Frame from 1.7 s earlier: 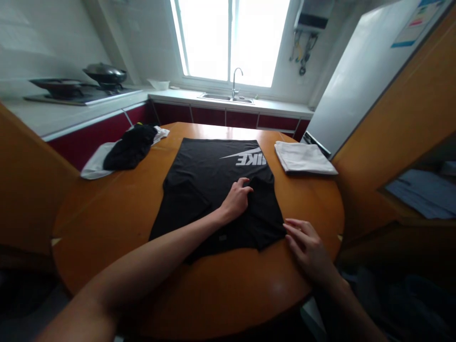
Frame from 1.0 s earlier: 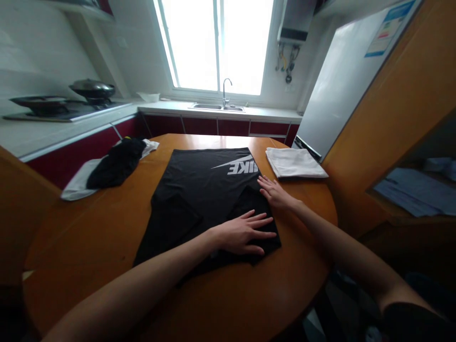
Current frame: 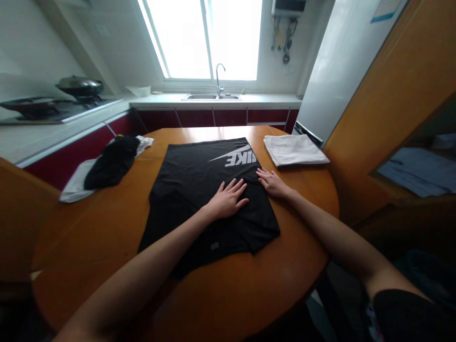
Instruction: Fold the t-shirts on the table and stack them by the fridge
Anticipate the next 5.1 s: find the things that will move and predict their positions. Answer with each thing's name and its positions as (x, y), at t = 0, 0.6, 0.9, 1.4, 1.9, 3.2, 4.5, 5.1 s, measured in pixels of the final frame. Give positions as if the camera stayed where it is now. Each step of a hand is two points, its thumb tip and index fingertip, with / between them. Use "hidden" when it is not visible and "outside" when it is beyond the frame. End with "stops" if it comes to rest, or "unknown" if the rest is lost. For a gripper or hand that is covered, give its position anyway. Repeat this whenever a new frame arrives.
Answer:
right hand: (259, 179)/(254, 173) (269, 168)/(265, 161) (260, 179)/(258, 171) (266, 176)/(260, 171) (269, 177)/(263, 180) (253, 184)/(247, 173) (245, 206)/(238, 189) (241, 195)/(248, 175)

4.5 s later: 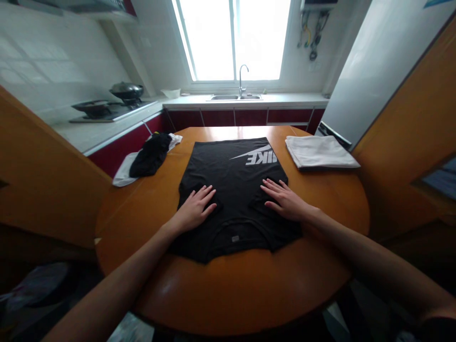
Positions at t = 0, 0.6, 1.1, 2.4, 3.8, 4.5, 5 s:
black Nike t-shirt: (235, 190) (235, 189) (236, 190) (236, 190) (235, 203) (235, 184) (235, 180)
left hand: (215, 204)/(217, 190) (212, 199)/(205, 184) (213, 201)/(204, 186) (186, 252)/(196, 242) (165, 271)/(172, 276) (192, 182)/(190, 185) (194, 175)/(194, 175)
right hand: (266, 204)/(259, 186) (261, 193)/(269, 174) (265, 187)/(272, 175) (296, 224)/(288, 219) (309, 250)/(307, 256) (268, 173)/(269, 175) (267, 166)/(267, 167)

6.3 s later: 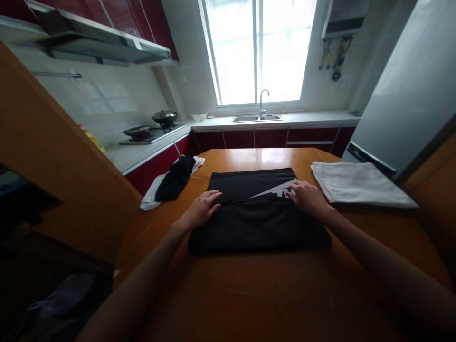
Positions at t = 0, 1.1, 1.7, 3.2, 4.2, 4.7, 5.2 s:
black Nike t-shirt: (256, 209) (256, 210) (256, 210) (257, 212) (256, 210) (260, 250) (259, 247)
left hand: (221, 205)/(223, 195) (227, 222)/(223, 208) (226, 225)/(223, 210) (243, 245)/(246, 224) (218, 222)/(219, 209) (198, 251)/(200, 236) (202, 237)/(198, 240)
right hand: (287, 195)/(286, 191) (283, 210)/(288, 197) (286, 211)/(288, 197) (300, 216)/(297, 200) (295, 221)/(289, 208) (317, 253)/(310, 238) (310, 235)/(312, 239)

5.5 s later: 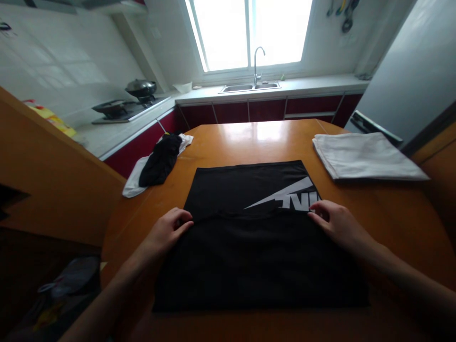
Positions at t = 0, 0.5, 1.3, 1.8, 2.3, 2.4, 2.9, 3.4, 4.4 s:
black Nike t-shirt: (255, 228) (257, 231) (257, 239) (256, 241) (254, 244) (255, 244) (256, 251) (263, 290) (253, 215)
left hand: (194, 221)/(192, 219) (206, 249)/(213, 223) (164, 315)/(177, 300) (155, 310)/(174, 301) (150, 309)/(174, 301) (151, 309)/(173, 301) (143, 321)/(164, 318) outside/(130, 339) (197, 195)/(197, 195)
right hand: (312, 212)/(311, 212) (305, 237)/(296, 212) (343, 298)/(327, 283) (351, 299)/(338, 293) (361, 294)/(340, 291) (358, 290)/(340, 288) (371, 295)/(356, 294) (425, 307)/(408, 299) (298, 176)/(297, 176)

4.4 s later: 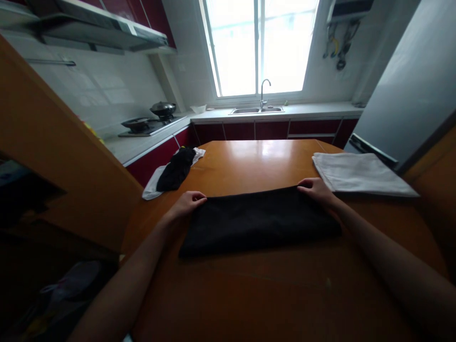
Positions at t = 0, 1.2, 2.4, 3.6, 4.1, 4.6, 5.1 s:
left hand: (208, 199)/(207, 200) (269, 223)/(265, 204) (270, 224)/(267, 206) (250, 208)/(247, 194) unknown
right hand: (298, 187)/(297, 187) (276, 207)/(275, 192) (271, 219)/(275, 202) (283, 196)/(289, 185) (278, 195)/(278, 183) (276, 201)/(277, 190) (276, 201)/(277, 190)

